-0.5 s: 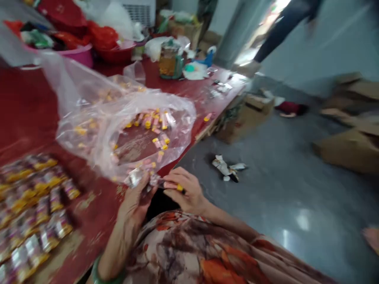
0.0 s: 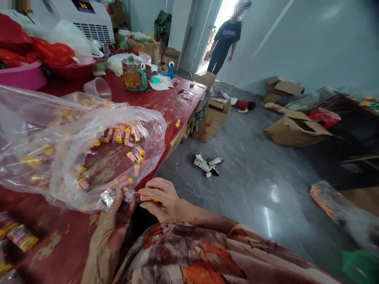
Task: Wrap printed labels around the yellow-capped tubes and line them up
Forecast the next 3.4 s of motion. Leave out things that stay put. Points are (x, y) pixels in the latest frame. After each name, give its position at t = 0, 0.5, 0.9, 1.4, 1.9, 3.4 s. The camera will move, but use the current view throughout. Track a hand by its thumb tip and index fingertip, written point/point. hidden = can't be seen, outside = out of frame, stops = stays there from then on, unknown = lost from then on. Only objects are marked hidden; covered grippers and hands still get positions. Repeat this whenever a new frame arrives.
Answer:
stack of printed label sleeves: (111, 198) (121, 194) (123, 197) hidden hidden (91, 228)
yellow-capped pink tube: (144, 197) (156, 197) (153, 200) (151, 197) (132, 205) (106, 217)
left hand: (126, 193)/(122, 188) (131, 189)/(127, 188) (133, 189)/(131, 188) unknown
right hand: (143, 207)/(139, 196) (152, 203)/(146, 194) (151, 203)/(145, 196) (148, 202)/(148, 196) (142, 218)/(135, 207) (120, 218)/(114, 224)

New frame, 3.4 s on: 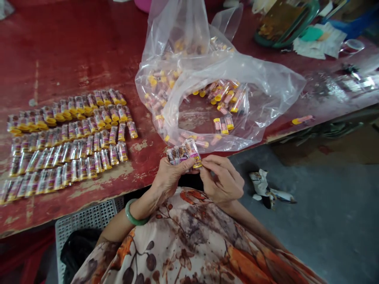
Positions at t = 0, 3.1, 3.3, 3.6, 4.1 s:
stack of printed label sleeves: (179, 153) (198, 147) (202, 147) (201, 148) (199, 150)
yellow-capped pink tube: hidden (239, 150) (256, 154) (245, 178) (230, 179)
left hand: (195, 159)/(192, 155) (217, 151)/(208, 143) (227, 153)/(212, 147) (219, 154)/(204, 149) (215, 154)/(205, 153)
right hand: (203, 164)/(200, 165) (223, 152)/(232, 149) (242, 160)/(240, 149) (240, 183)/(241, 167) (227, 183)/(230, 176)

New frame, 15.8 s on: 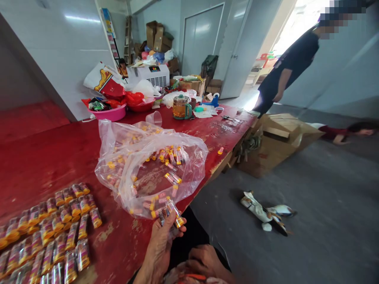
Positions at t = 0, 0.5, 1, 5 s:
stack of printed label sleeves: (165, 212) (165, 210) (169, 207) (46, 247)
left hand: (176, 210)/(179, 214) (181, 211)/(177, 211) (185, 214)/(177, 206) (50, 232)/(56, 230)
right hand: (188, 262)/(189, 265) (184, 262)/(189, 262) (183, 251)/(192, 257) (176, 176)/(175, 175)

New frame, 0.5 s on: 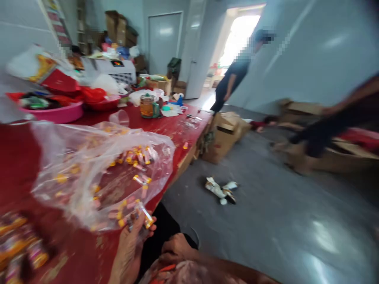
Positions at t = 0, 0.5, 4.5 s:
stack of printed label sleeves: (134, 217) (138, 213) outside
left hand: (150, 214)/(147, 214) (154, 215)/(147, 209) outside
right hand: (159, 262)/(165, 260) (157, 251)/(168, 254) (146, 177)/(145, 177)

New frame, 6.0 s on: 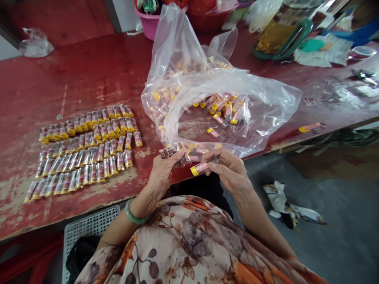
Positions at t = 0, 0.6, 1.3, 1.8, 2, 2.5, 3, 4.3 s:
stack of printed label sleeves: (171, 152) (173, 155) (190, 157) (189, 161) (197, 162) (199, 166) (194, 155) (74, 141)
yellow-capped pink tube: (203, 167) (209, 184) (221, 173) (208, 172) (213, 172) (222, 186) (207, 153) hidden
left hand: (186, 149)/(181, 147) (184, 148)/(180, 150) (202, 152)/(197, 150) (212, 160)/(201, 158) (216, 163)/(203, 158) (223, 174)/(211, 165) (211, 160)/(207, 155) (90, 136)/(86, 143)
right hand: (209, 163)/(206, 159) (208, 189)/(206, 181) (221, 180)/(220, 168) (210, 183)/(210, 177) (208, 180)/(212, 175) (223, 197)/(226, 188) (213, 166)/(214, 161) (189, 168)/(186, 170)

